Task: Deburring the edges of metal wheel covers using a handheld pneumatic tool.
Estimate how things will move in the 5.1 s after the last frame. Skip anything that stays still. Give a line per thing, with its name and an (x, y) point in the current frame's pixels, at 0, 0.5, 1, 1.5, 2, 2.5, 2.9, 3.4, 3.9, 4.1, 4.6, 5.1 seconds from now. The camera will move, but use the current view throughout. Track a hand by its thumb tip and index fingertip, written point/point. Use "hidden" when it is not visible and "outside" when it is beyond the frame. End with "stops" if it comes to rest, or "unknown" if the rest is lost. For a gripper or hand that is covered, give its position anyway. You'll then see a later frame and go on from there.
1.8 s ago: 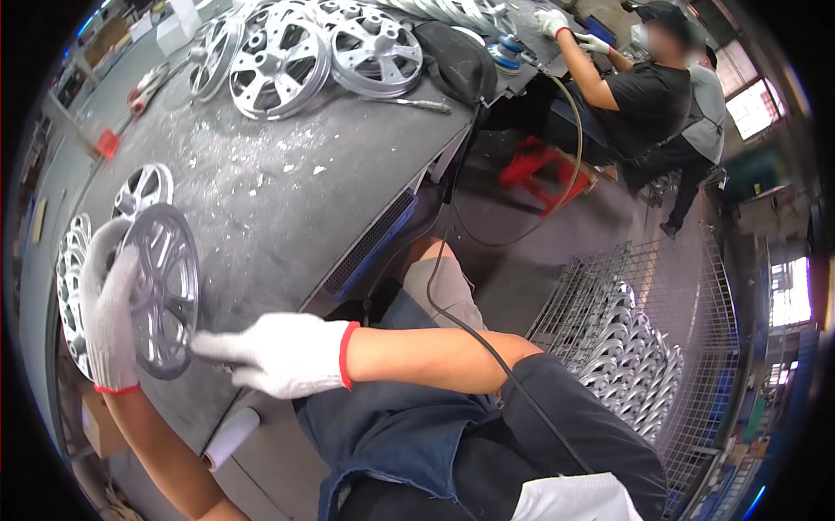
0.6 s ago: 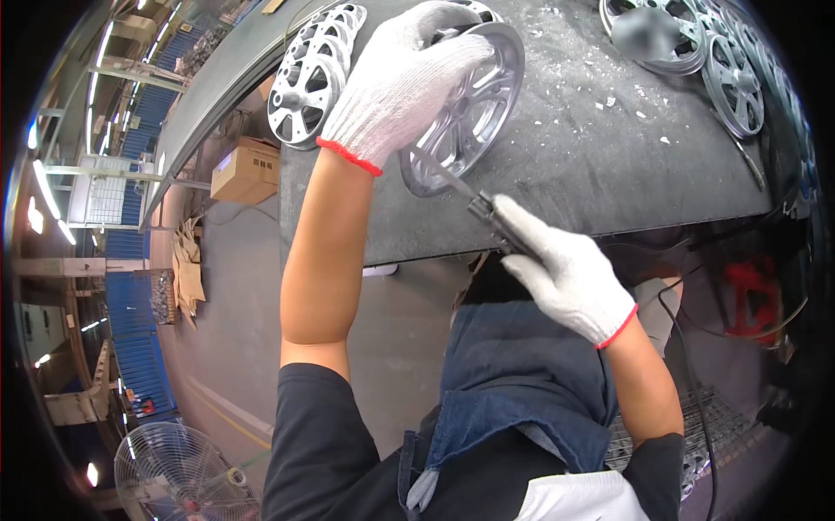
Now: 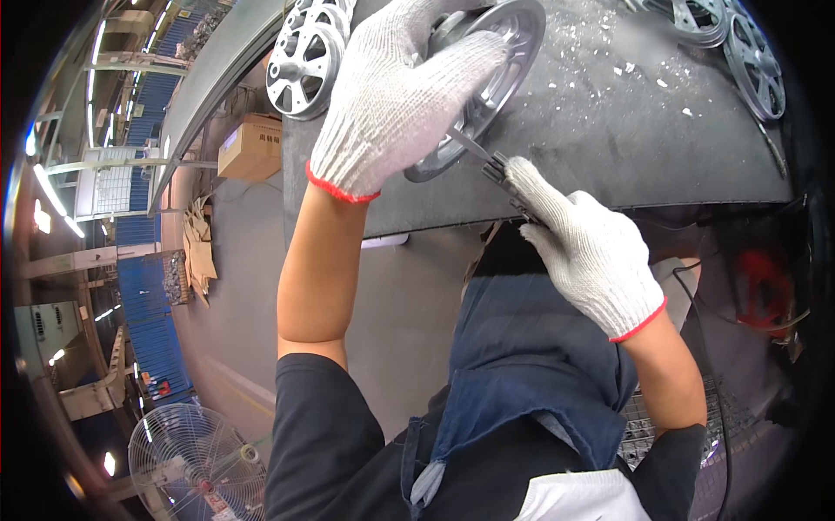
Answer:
silver spoked metal wheel cover: (480, 94) (448, 98) (429, 94) (427, 95) (489, 75) (492, 93) (524, 82) (512, 84) (510, 86) (516, 83) (517, 80) (528, 85)
pneumatic filing tool: (511, 186) (487, 236) (483, 240) (594, 139) (618, 121) (622, 128) (638, 147) (642, 143) (643, 145) (650, 146) (585, 224) (596, 209)
left hand: (485, 44)/(471, 19) (418, 66)/(408, 21) (380, 58)/(369, 30) (369, 78)/(362, 39) (411, 57)/(398, 1) (437, 68)/(442, 30) (479, 40)/outside (488, 37)/(479, 1) (480, 43)/(470, 6) (494, 39)/(487, 4) (520, 27)/outside (507, 32)/outside
right hand: (535, 229)/(517, 166) (504, 274)/(484, 212) (516, 281)/(480, 228) (573, 190)/(604, 136) (599, 145)/(620, 125) (616, 153)/(623, 136) (631, 160)/(638, 147) (630, 165)/(632, 142) (630, 166)/(633, 145) (642, 166)/(639, 145) (578, 282)/(588, 202) (583, 255)/(606, 193)

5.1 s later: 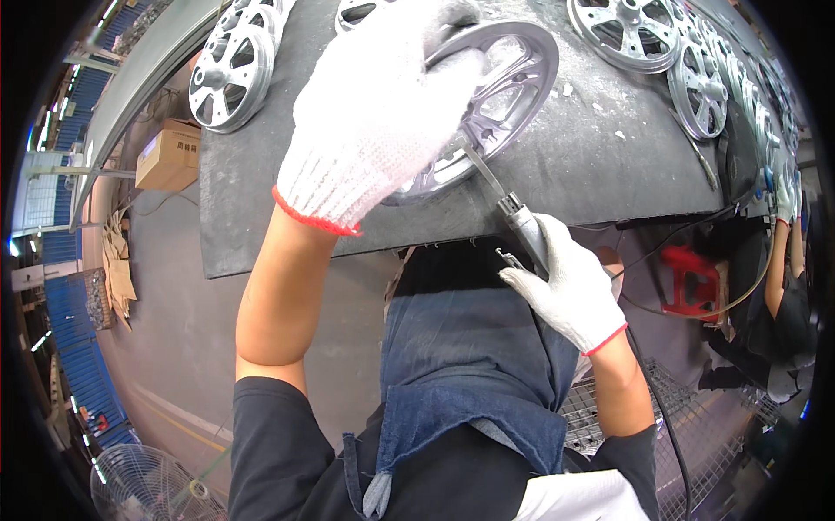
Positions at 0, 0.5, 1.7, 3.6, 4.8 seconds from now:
silver spoked metal wheel cover: (472, 112) (524, 132) (528, 127) (471, 145) (442, 157)
pneumatic filing tool: (524, 229) (546, 259) (539, 257) (504, 271) (528, 216)
left hand: (461, 56)/(449, 17) (509, 106)/(508, 49) (540, 81)/(535, 40) (410, 136)/(395, 71) (395, 168)/(389, 100)
right hand: (512, 273)/(534, 213) (525, 302)/(550, 259) (533, 283)/(556, 275) (490, 304)/(498, 302) (519, 234)/(526, 239)

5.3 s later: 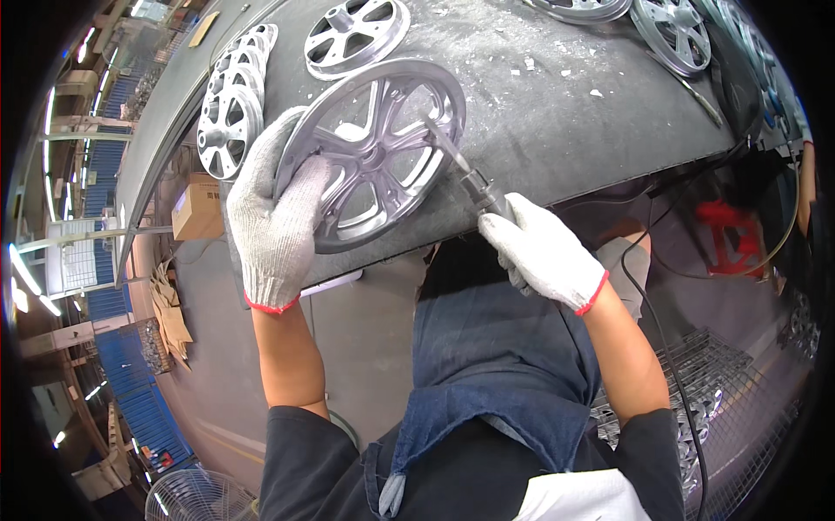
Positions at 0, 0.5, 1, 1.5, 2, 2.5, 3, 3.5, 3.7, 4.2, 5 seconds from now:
silver spoked metal wheel cover: (370, 155) (380, 162) (387, 161) (379, 157) (359, 167) (392, 131) (396, 133) (380, 147) (385, 146) (365, 149) (339, 177)
pneumatic filing tool: (488, 201) (495, 203) (490, 210) (481, 205) (490, 232) (515, 193) (484, 196) (489, 196) (469, 211) (448, 223) (509, 248)
left hand: (314, 162)/(303, 113) (331, 177)/(311, 127) (342, 180)/(322, 126) (333, 171)/(315, 116) (317, 197)/(301, 148) (370, 140)/(358, 82) (370, 160)/(360, 104) (356, 177)/(338, 122) (359, 178)/(345, 122) (337, 162)/(317, 110) (305, 184)/(268, 162)
right hand: (482, 220)/(499, 238) (487, 227)/(515, 231) (483, 240)/(506, 240) (472, 232)/(495, 229) (473, 285)/(489, 242) (495, 245)/(524, 162) (479, 232)/(494, 178) (481, 235)/(498, 207) (464, 242)/(478, 245) (437, 257)/(438, 251) (500, 312)/(503, 209)

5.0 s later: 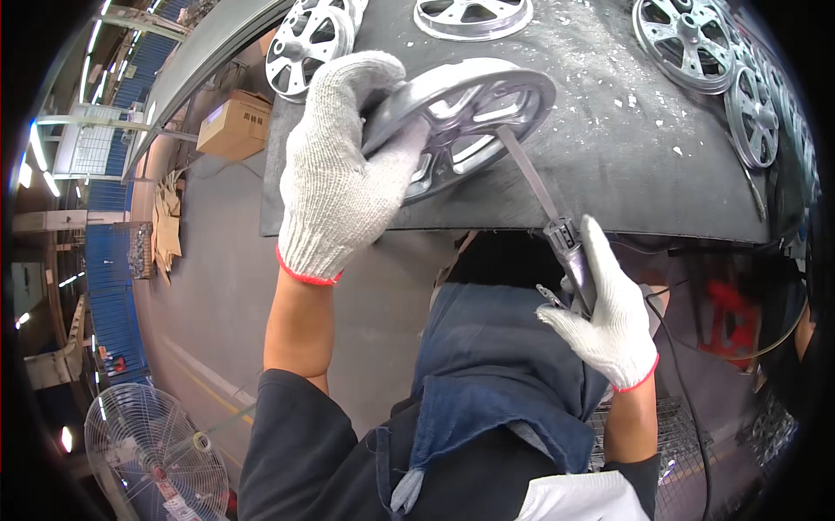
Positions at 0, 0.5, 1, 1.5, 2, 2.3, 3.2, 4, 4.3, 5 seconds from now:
silver spoked metal wheel cover: (454, 128) (472, 128) (424, 140) (477, 103) (482, 107) (488, 105) (492, 105) (477, 95) (445, 99) (505, 110)
pneumatic filing tool: (571, 257) (531, 235) (580, 262) (551, 200) (531, 186) (536, 184) (538, 185) (536, 169) (582, 230) (539, 219)
left hand: (412, 121)/(383, 82) (427, 154)/(422, 99) (423, 102)/(414, 73) (479, 52)/(472, 35) (470, 54)/(467, 34) (470, 50)/(472, 32) (483, 47)/(485, 28) (459, 40)/(466, 22) (473, 38)/(446, 9) (558, 63)/(542, 6)
right hand: (543, 315)/(576, 219) (531, 300)/(534, 219) (551, 331)/(576, 237) (550, 258)/(551, 175) (548, 241)/(530, 162) (536, 231)/(540, 149) (549, 230)/(540, 159) (547, 213)/(548, 137) (551, 285)/(585, 199) (534, 283)/(539, 194)

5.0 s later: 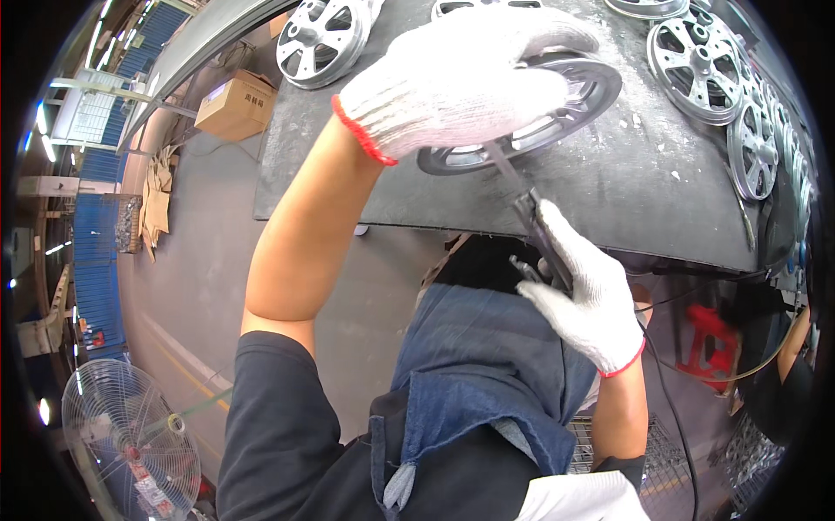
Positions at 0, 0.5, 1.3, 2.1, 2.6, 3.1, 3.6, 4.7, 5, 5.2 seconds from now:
silver spoked metal wheel cover: (524, 122) (527, 126) (536, 137) (513, 111) (524, 127) (501, 105) (503, 115) (459, 125) (452, 118) (454, 111)
pneumatic filing tool: (539, 229) (521, 232) (533, 218) (524, 227) (523, 226) (514, 211) (490, 257) (463, 262) (487, 262) (499, 246)
left hand: (583, 86)/(572, 28) (576, 86)/(582, 57) (583, 86)/(593, 65) (546, 58)/(545, 30) (568, 70)/(554, 35) (504, 59)/(507, 20) (515, 79)/(516, 26) (426, 114)/(416, 54) (395, 116)/(388, 59) (419, 87)/(408, 43)
right hand: (527, 291)/(541, 205) (530, 279)/(527, 207) (547, 274)/(546, 200) (518, 266)/(531, 202) (525, 270)/(540, 199) (529, 261)/(517, 204) (509, 282)/(477, 236) (471, 292)/(463, 241) (487, 317)/(485, 248) (502, 297)/(498, 232)

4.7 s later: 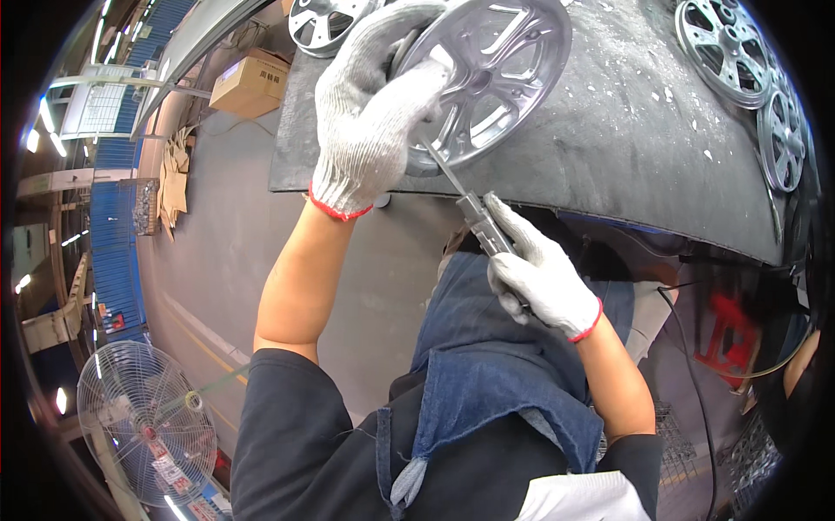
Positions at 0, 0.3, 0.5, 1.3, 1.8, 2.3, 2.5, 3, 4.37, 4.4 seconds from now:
silver spoked metal wheel cover: (480, 79) (472, 74) (474, 66) (470, 56) (509, 43) (503, 59) (498, 57) (483, 50) (541, 104) (528, 104)
pneumatic filing tool: (487, 232) (512, 232) (525, 215) (516, 191) (522, 200) (519, 193) (527, 183) (531, 169) (637, 156) (631, 152)
left hand: (442, 67)/(428, 7) (408, 72)/(397, 14) (433, 40)/outside (426, 10)/outside (465, 24)/outside (490, 9)/outside (503, 5)/outside outside (477, 87)/(473, 43) (468, 89)/(465, 46)
right hand: (496, 264)/(487, 209) (512, 292)/(511, 217) (528, 271)/(525, 200) (532, 235)/(507, 187) (548, 261)/(524, 210) (553, 253)/(524, 202) (564, 237)/(524, 186) (555, 220)/(528, 169) (610, 175)/(650, 137) (607, 175)/(649, 130)

